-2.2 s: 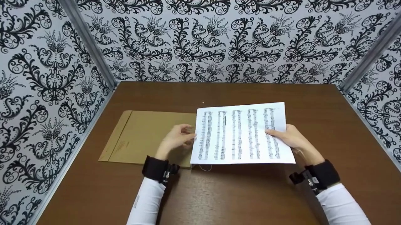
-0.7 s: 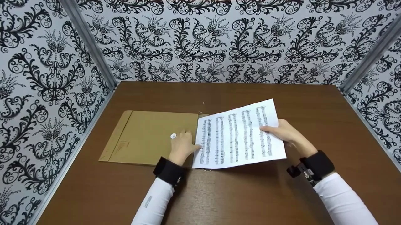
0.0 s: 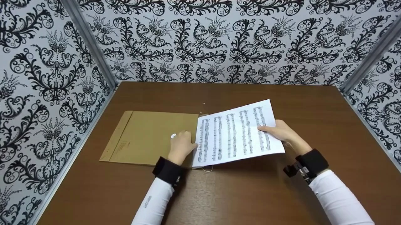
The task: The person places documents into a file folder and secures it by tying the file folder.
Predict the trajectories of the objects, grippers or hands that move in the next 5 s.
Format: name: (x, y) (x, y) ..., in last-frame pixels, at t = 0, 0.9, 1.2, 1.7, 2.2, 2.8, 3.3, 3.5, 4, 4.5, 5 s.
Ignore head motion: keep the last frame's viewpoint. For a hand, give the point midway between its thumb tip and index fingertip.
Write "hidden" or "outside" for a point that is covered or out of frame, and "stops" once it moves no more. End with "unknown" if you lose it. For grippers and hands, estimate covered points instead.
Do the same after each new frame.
white sheet music pages: (237, 135) (237, 133) (234, 132) (230, 135) (224, 139) (222, 140) (226, 139) (223, 139) (216, 138) (211, 137) (208, 136)
right hand: (259, 129) (258, 129) (257, 130) (252, 133) (248, 139) (248, 141) (250, 139) (247, 138) (238, 136) (230, 135) (222, 134)

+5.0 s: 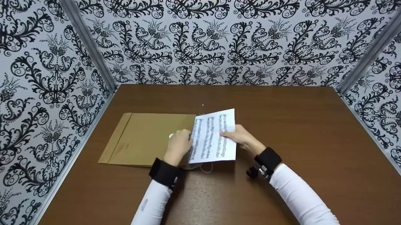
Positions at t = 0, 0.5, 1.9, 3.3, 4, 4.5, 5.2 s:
white sheet music pages: (207, 137) (206, 137) (206, 139) (202, 140) (200, 140) stops
right hand: (221, 135) (218, 134) (228, 134) (213, 137) (209, 135) (206, 136) (205, 137)

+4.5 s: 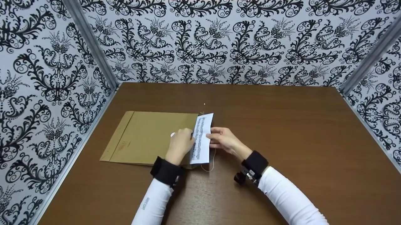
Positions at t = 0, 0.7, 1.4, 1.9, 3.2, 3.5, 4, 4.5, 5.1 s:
right hand: (208, 135) (206, 136) (199, 136) (196, 138) (189, 137) (189, 137) (189, 138) (194, 137) (200, 141)

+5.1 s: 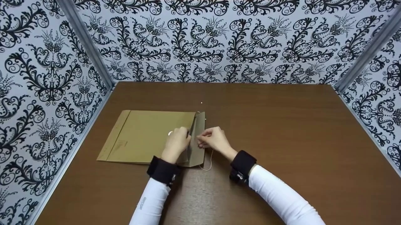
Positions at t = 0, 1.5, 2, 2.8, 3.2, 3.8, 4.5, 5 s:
brown string-tie file folder: (151, 137) (151, 138) (150, 138) (151, 139) (150, 138) (150, 138) (150, 139) (157, 143)
left hand: (190, 138) (188, 145) (183, 146) (172, 139) (176, 138) (185, 127) (187, 127) (190, 127)
right hand: (198, 140) (197, 141) (190, 147) (187, 158) (188, 161) (189, 162) (189, 162) (198, 157)

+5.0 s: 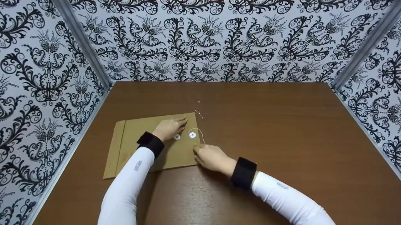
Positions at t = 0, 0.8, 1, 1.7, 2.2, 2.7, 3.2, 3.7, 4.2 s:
brown string-tie file folder: (154, 142) (184, 155) (198, 157) (220, 153) (229, 151) stops
left hand: (187, 126) (198, 125) (201, 126) (208, 130) (211, 134) (211, 135) (212, 135) (214, 131) (220, 126)
right hand: (196, 155) (224, 143) (230, 138) (234, 128) (232, 124) (233, 124) (234, 129) (234, 131) unknown

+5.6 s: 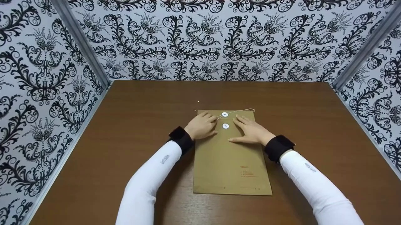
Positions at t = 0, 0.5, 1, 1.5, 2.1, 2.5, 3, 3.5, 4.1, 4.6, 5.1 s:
left hand: (217, 129) (215, 134) (219, 131) (219, 129) (216, 138) (218, 142) (223, 147) (223, 159) (234, 168) (237, 167) (227, 148)

